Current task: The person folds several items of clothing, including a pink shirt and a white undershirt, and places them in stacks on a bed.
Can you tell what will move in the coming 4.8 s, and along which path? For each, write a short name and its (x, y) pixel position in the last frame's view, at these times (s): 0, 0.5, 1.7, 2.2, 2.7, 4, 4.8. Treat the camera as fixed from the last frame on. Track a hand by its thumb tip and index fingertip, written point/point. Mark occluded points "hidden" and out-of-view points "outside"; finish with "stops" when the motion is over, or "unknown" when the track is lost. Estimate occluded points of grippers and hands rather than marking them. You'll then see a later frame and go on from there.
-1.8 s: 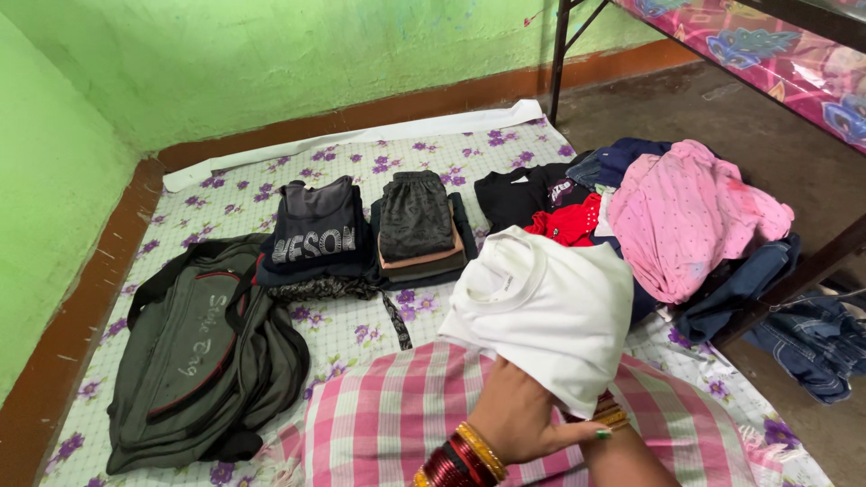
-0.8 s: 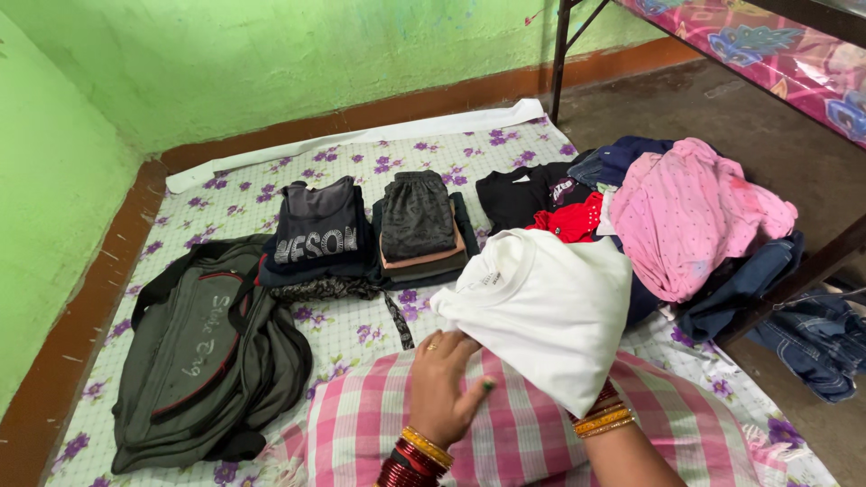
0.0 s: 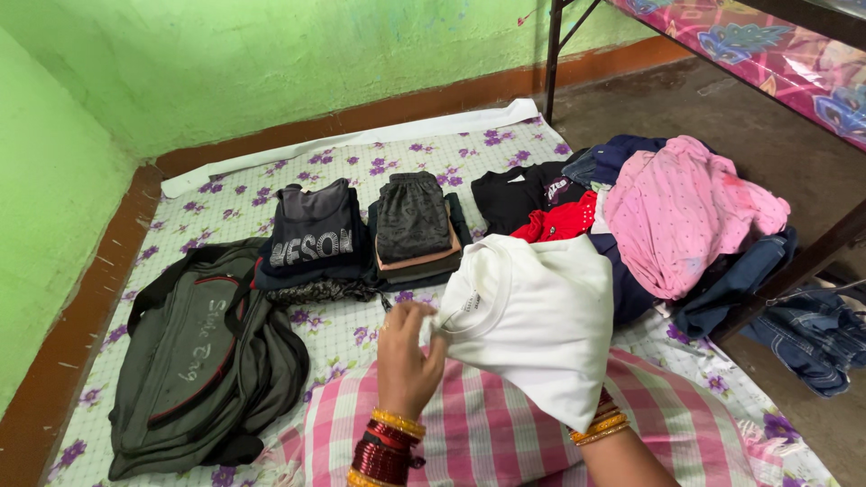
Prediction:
white undershirt: (533, 317) (520, 321) (474, 327) (464, 332) (461, 337) (463, 334) (478, 321)
left hand: (439, 329)/(432, 316) (453, 309)/(457, 306) (437, 318)/(439, 291) (427, 320)/(426, 287) (419, 323)/(422, 292) (408, 301)/(435, 288) (390, 309)/(417, 299)
right hand: (565, 298)/(514, 303) (564, 300)/(512, 307) (526, 289)/(528, 254) (513, 320)/(515, 311) (518, 311)/(521, 303) (546, 315)/(498, 309) (557, 282)/(517, 286)

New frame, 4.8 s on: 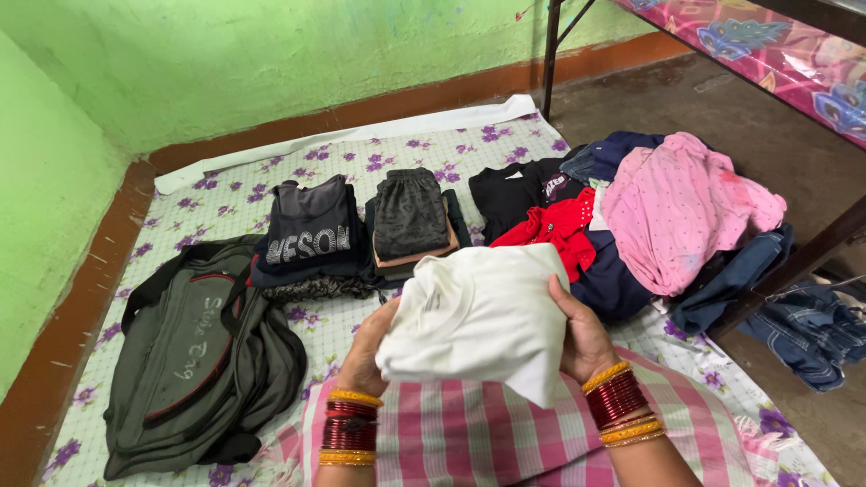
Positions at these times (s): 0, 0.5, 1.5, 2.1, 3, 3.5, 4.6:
white undershirt: (476, 317) (467, 309) (466, 351) (464, 364) (465, 354) (451, 332) (477, 322)
left hand: (388, 305)/(415, 295) (412, 307)/(429, 296) (413, 314)/(443, 304) (415, 316)/(446, 308) (405, 308)/(437, 295) (372, 297)/(405, 281) (393, 278)/(389, 276)
right hand: (555, 277)/(515, 281) (530, 286)/(500, 283) (516, 289)/(505, 275) (494, 316)/(478, 304) (509, 271)/(502, 267) (535, 284)/(484, 305) (501, 313)/(485, 270)

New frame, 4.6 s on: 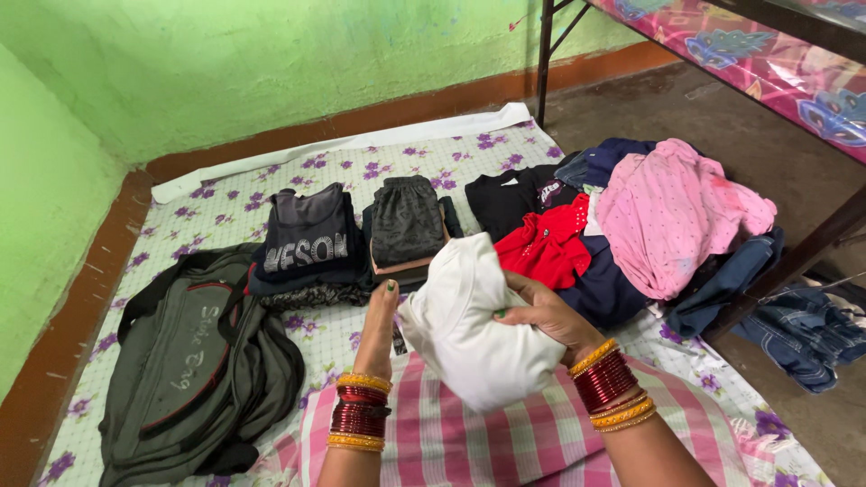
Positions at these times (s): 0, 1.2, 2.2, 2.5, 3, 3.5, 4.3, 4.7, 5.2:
white undershirt: (476, 327) (456, 329) (456, 338) (455, 348) (480, 347) (453, 313) (389, 304) (326, 231) (307, 214)
left hand: (393, 284)/(388, 282) (402, 268)/(417, 266) (415, 269)/(433, 275) (453, 280)/(462, 283) (401, 277)/(389, 266) (355, 339)/(409, 322) (342, 294)/(350, 285) (291, 235)/(283, 215) (270, 211)/(253, 208)
right hand: (500, 318)/(484, 276) (527, 296)/(531, 292) (495, 292)/(489, 299) (481, 338)/(472, 297) (487, 296)/(471, 301) (481, 264)/(459, 281) (422, 268)/(410, 277) (362, 203)/(351, 208) (330, 196)/(344, 184)

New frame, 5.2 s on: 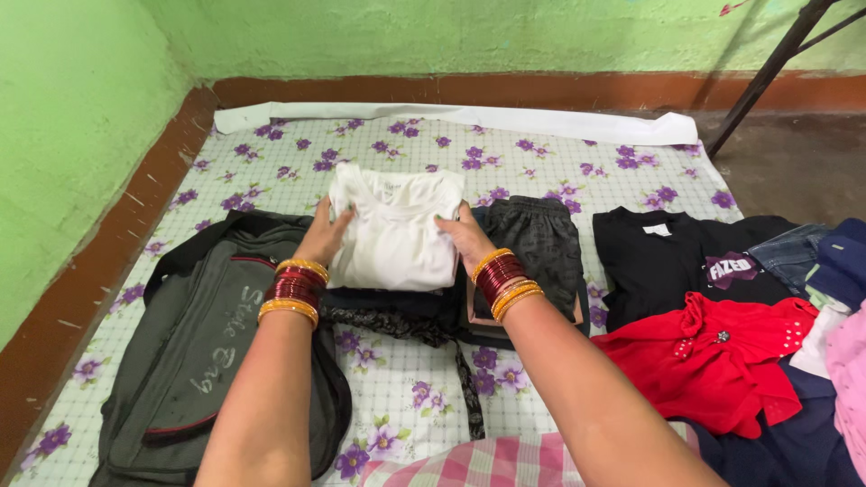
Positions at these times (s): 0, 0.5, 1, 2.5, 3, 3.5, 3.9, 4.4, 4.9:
red garment with studs: (704, 358) (704, 358) (704, 358) outside outside hidden hidden hidden hidden
pink dotted shirt: (852, 379) (852, 379) (852, 379) (852, 379) outside outside (736, 477) (710, 415) (615, 375)
left hand: (350, 212)/(328, 197) (385, 233)/(382, 200) (389, 252)/(374, 211) outside/(669, 415) outside/(740, 402) outside/(669, 439) outside (607, 455)/(606, 460) (518, 415)/(523, 394)
right hand: (434, 217)/(452, 198) (388, 243)/(400, 199) (458, 295)/(460, 261) outside (849, 414)/outside outside outside outside (826, 467)/(787, 433)

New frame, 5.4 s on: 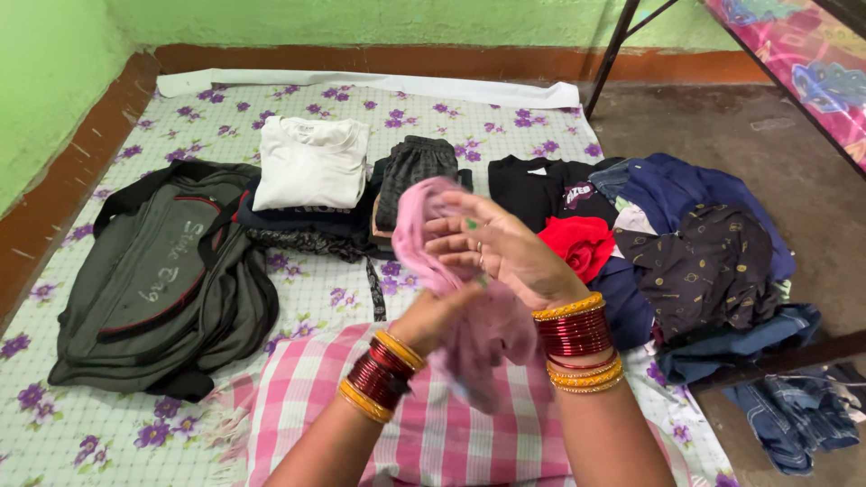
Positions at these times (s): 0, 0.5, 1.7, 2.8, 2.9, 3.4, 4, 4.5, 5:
pink dotted shirt: (467, 304) (453, 271) (437, 251) (456, 295) (459, 294) (458, 287) (437, 270) (470, 246) (503, 185)
left hand: (484, 293)/(489, 278) (394, 203)/(440, 205) (315, 189)/(407, 175) (455, 291)/(454, 266) (442, 271)/(448, 267) (444, 235)/(446, 249) (366, 206)/(370, 196) (347, 129)/(361, 117) (355, 8)/outside
right hand: (476, 223)/(452, 203) (553, 281)/(534, 288) (460, 318)/(420, 307) (468, 278)/(465, 251) (477, 275)/(467, 255) (470, 321)/(476, 280) (572, 224)/(571, 212) (622, 154)/(618, 149) outside/(734, 4)

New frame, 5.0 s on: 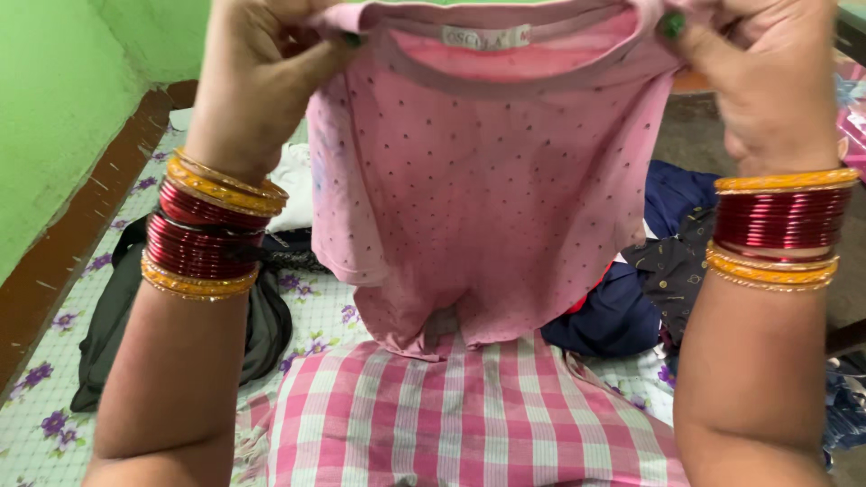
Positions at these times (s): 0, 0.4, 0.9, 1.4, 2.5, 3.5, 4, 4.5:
pink dotted shirt: (487, 183) (476, 210) (473, 190) (484, 196) (485, 122) (592, 255) (591, 278) (582, 257)
left hand: (354, 40)/(354, 29) (386, 121)/(391, 118) (381, 69)/(404, 81) (448, 31)/(456, 27) (449, 269)/(488, 273) (400, 236)/(444, 232) (394, 243)/(422, 246) (424, 268)/(455, 269)
right hand: (673, 18)/(676, 22) (614, 96)/(601, 100) (634, 32)/(623, 49) outside/(503, 8) outside (848, 206)/(803, 206) (844, 196)/(814, 212) (761, 131)/(736, 153)

